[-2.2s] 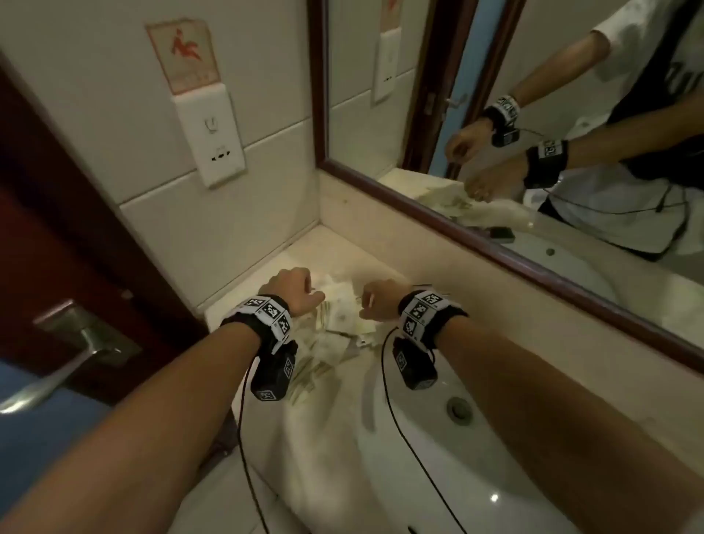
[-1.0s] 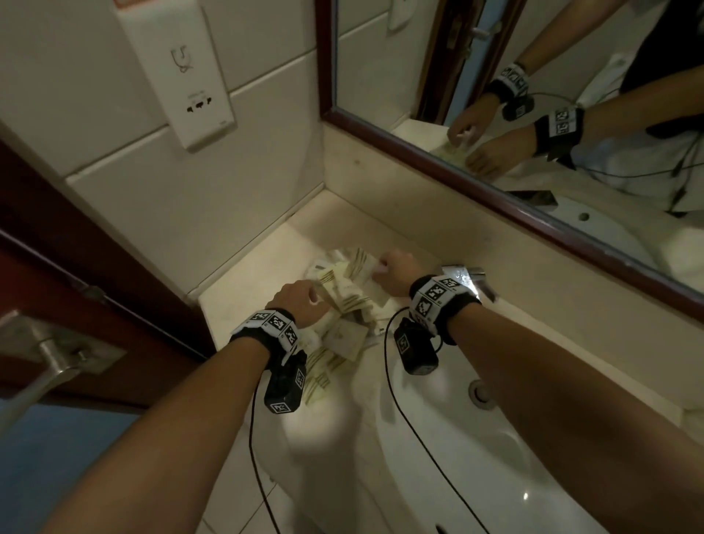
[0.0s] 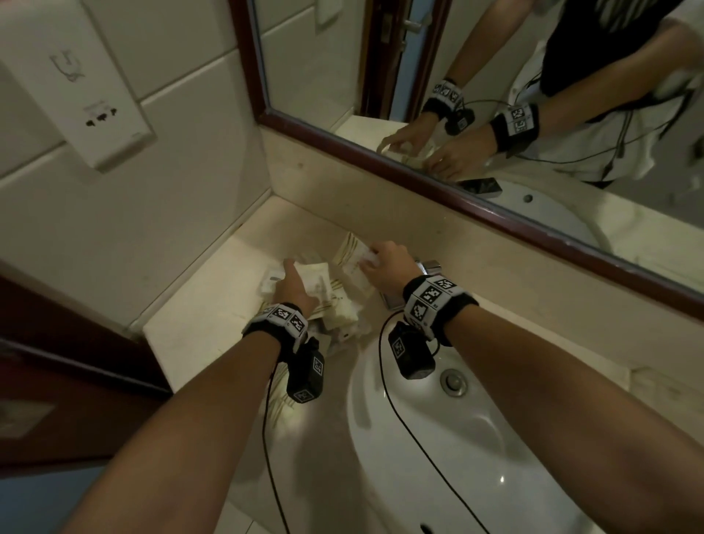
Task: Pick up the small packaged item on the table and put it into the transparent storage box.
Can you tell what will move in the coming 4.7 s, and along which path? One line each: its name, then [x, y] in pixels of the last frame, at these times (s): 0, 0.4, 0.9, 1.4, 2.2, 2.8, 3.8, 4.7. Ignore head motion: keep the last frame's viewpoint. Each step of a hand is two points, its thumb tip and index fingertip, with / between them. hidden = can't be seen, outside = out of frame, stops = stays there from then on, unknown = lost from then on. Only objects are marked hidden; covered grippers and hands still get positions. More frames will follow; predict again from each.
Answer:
small cream striped packet: [354, 255] [380, 254] [541, 282] outside outside [694, 518] outside hidden
small cream striped packet: [313, 281] [330, 260] [474, 269] [664, 356] outside [698, 441] outside outside
transparent storage box lid: hidden hidden hidden outside outside outside outside [695, 450]
left hand: [317, 301]/[295, 264] [330, 263]/[318, 277] [470, 268]/[461, 260] [662, 357]/[641, 343] outside/[696, 421] [683, 436]/[682, 440] [694, 522]/[684, 507] outside/[682, 526]
right hand: [362, 260]/[368, 266] [389, 252]/[394, 258] [554, 284]/[548, 283] outside outside outside outside outside

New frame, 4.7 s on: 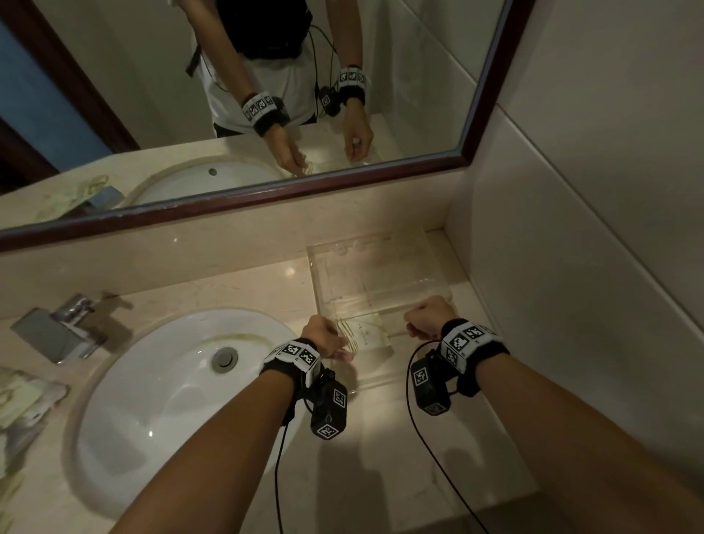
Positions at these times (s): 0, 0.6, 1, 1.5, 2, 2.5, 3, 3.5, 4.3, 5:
left hand: [348, 345]/[345, 341] [344, 330]/[338, 339] [341, 328]/[339, 344] [313, 322]/[312, 328] [212, 312]/[206, 321] [15, 370]/[17, 377] outside outside outside outside
right hand: [409, 319]/[407, 326] [400, 321]/[400, 328] [396, 330]/[397, 334] [381, 311]/[382, 318] [275, 288]/[284, 301] [96, 333]/[117, 330] outside outside outside outside

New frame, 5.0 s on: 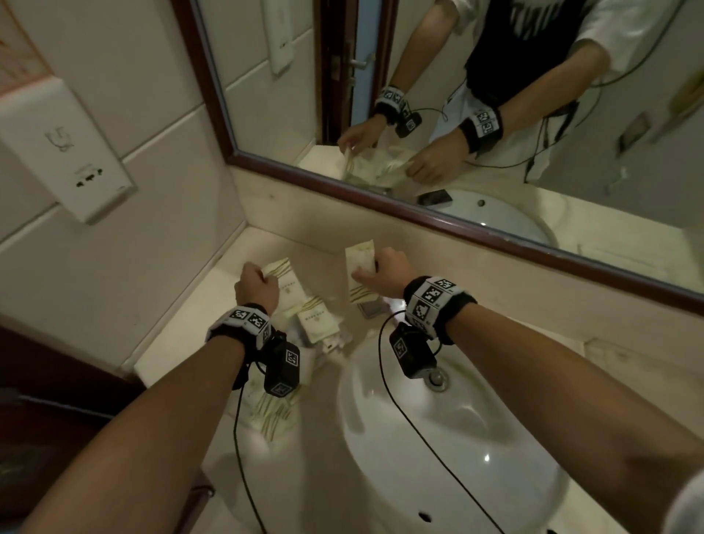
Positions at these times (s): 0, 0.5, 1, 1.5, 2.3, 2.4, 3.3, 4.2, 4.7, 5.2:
small cream striped packet: [361, 271] [520, 307] outside outside [697, 490] [694, 490] outside outside hidden hidden
small cream striped packet: [285, 284] [421, 289] [557, 345] [593, 385] [605, 410] [606, 412] [630, 438] [660, 475] [659, 463] [640, 447]
transparent storage box lid: [656, 402] [656, 402] [656, 402] [656, 402] [656, 402] [656, 402] [656, 402] [674, 412] stops
left hand: [268, 277]/[263, 276] [409, 269]/[409, 269] [555, 322]/[556, 324] [597, 362]/[595, 363] [607, 382]/[611, 388] [607, 385]/[613, 390] [632, 417]/[623, 422] [666, 496]/[646, 483] [651, 474]/[664, 487] [611, 448]/[595, 457]
right hand: [353, 272]/[366, 277] [498, 300]/[497, 299] [671, 409]/[683, 401] outside [668, 492]/[660, 484] [666, 490]/[657, 481] [690, 487]/[690, 493] outside outside outside

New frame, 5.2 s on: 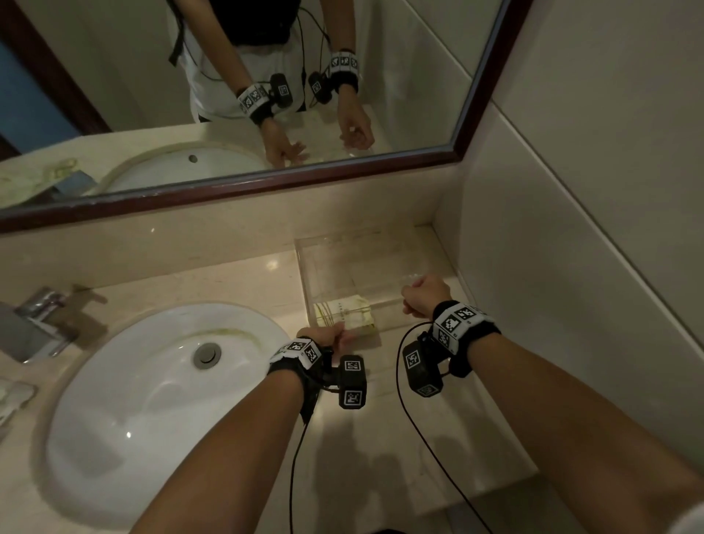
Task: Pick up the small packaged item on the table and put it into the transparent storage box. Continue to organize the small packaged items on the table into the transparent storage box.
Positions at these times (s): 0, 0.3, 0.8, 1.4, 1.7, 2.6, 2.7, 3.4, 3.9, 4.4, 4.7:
small cream striped packet: outside outside outside outside outside outside outside outside outside outside [10, 343]
left hand: [342, 324]/[340, 337] [339, 320]/[333, 333] [285, 296]/[283, 312] [150, 306]/[134, 310] [12, 351]/[0, 353] outside outside outside outside outside outside
right hand: [405, 290]/[409, 292] [399, 283]/[403, 287] [346, 275]/[353, 285] [211, 289]/[228, 272] [91, 324]/[114, 294] outside outside outside outside outside [0, 377]/[13, 345]

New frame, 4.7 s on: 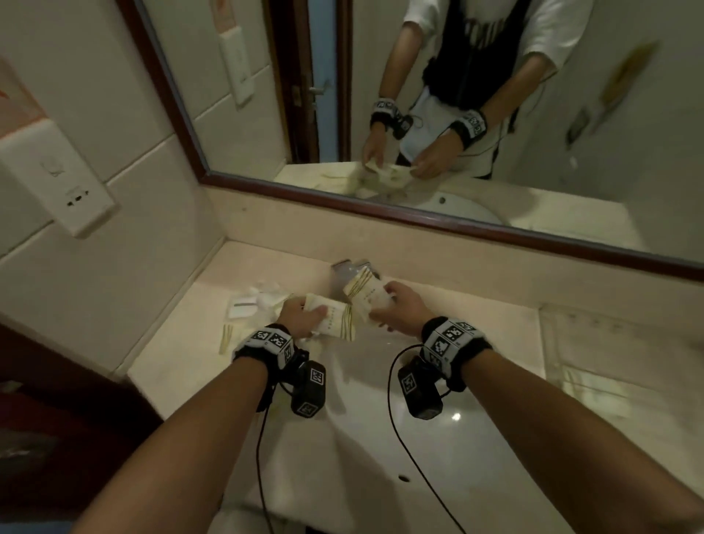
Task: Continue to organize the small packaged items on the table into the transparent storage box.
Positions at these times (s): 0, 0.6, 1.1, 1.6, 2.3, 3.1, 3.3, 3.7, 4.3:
small cream striped packet: [367, 292] [597, 344] [694, 430] [665, 431] [654, 418] hidden hidden hidden hidden
small cream striped packet: [329, 317] [527, 336] [600, 368] [607, 378] [605, 383] [663, 429] [666, 426] [656, 419] [656, 419]
transparent storage box lid: [616, 347] [616, 347] [616, 347] [616, 347] [616, 347] [622, 354] [625, 353] [625, 352] [632, 350]
left hand: [323, 307]/[320, 308] [524, 322]/[514, 320] [597, 354]/[582, 351] [602, 363]/[590, 361] [602, 371]/[591, 370] [667, 439]/[648, 448] [659, 452]/[664, 451] [638, 422]/[649, 441] [628, 403]/[642, 435]
right hand: [372, 313]/[376, 295] [614, 351]/[615, 356] [703, 440]/[702, 441] [682, 452]/[678, 449] [672, 445]/[673, 445] outside outside outside outside

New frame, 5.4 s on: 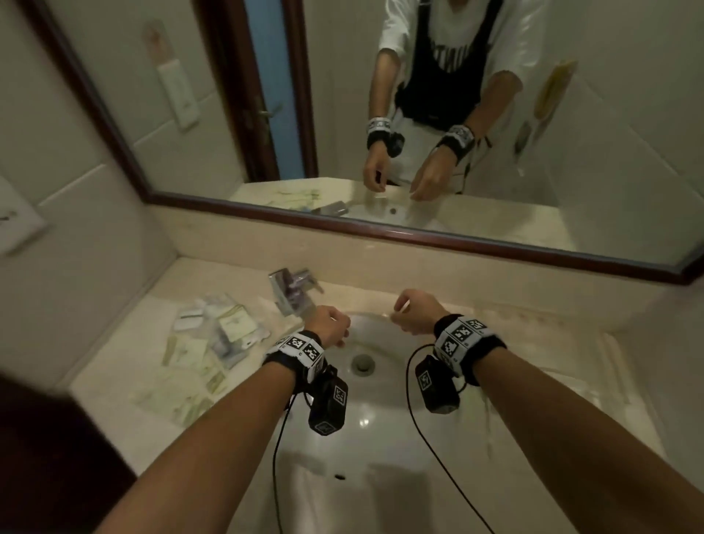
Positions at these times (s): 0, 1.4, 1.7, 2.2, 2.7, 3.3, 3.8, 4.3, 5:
small cream striped packet: [236, 323] [230, 315] [227, 310] [239, 302] [351, 297] [552, 362] [592, 421] [573, 406] [597, 401]
small cream striped packet: [185, 352] [184, 347] [186, 353] [161, 319] [297, 301] [484, 321] [534, 345] [542, 357] [595, 402]
left hand: [345, 320]/[349, 326] [181, 362]/[166, 346] [172, 357]/[170, 358] [147, 327]/[146, 326] [275, 305]/[278, 295] [446, 328]/[452, 309] [491, 353]/[493, 330] [494, 363]/[503, 345] [547, 398]/[550, 398]
right hand: [390, 316]/[397, 312] [230, 327]/[240, 308] [225, 317]/[234, 319] [238, 305]/[242, 303] [352, 318]/[356, 308] [558, 362]/[560, 365] [598, 431]/[606, 440] [589, 427]/[588, 414] [629, 410]/[640, 410]

